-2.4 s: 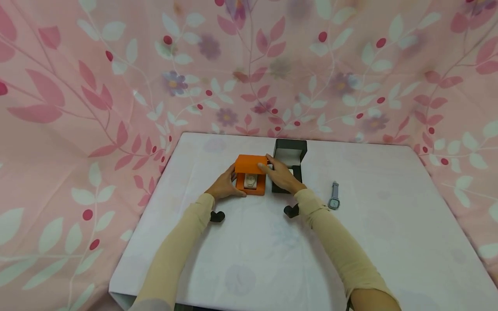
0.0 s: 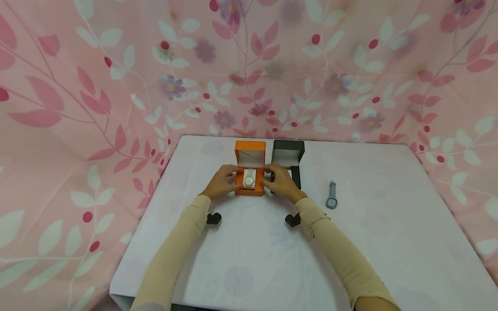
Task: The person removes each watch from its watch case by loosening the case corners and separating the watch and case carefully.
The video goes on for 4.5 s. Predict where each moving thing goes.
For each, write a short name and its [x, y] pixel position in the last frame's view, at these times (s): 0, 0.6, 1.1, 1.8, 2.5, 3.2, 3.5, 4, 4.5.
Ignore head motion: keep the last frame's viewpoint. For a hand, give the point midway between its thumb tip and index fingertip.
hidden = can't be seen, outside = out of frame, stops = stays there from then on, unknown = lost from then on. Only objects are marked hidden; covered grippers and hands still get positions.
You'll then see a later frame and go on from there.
gold watch with cream strap: [249, 181] [249, 181] [249, 181] [249, 180] [248, 174] [255, 181] [258, 181] [263, 179] [265, 183]
white watch cushion: [249, 179] [249, 179] [249, 178] [249, 176] [248, 170] [255, 179] [258, 180] [262, 179] [264, 182]
left hand: [242, 178] [247, 179] [246, 180] [246, 177] [244, 172] [252, 179] [255, 180] [259, 180] [261, 184]
right hand: [259, 175] [259, 175] [260, 175] [260, 175] [258, 175] [250, 181] [251, 181] [256, 180] [260, 185]

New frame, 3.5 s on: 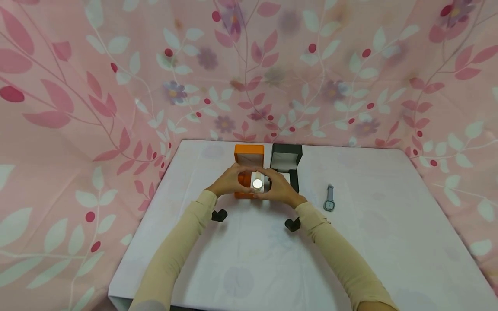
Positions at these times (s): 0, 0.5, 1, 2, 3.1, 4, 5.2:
gold watch with cream strap: [258, 183] [262, 181] [264, 185] [269, 185] [267, 190] [270, 193] [276, 189]
white watch cushion: [258, 181] [261, 181] [263, 184] [265, 184] [262, 188] stops
left hand: [254, 182] [259, 182] [260, 186] [262, 186] [259, 190] stops
right hand: [251, 183] [255, 182] [259, 186] [262, 186] [263, 192] [265, 194] [271, 191]

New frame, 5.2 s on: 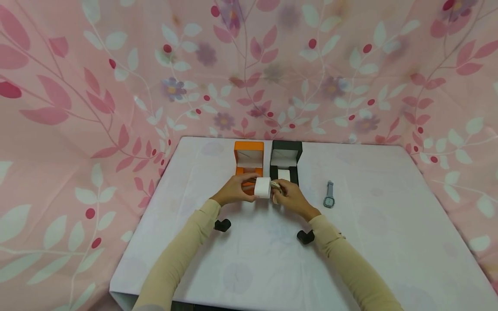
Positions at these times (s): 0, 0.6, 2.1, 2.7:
gold watch with cream strap: [275, 187] [288, 185] [316, 213] [314, 221]
right hand: [271, 189] [284, 188] [319, 207] [314, 220]

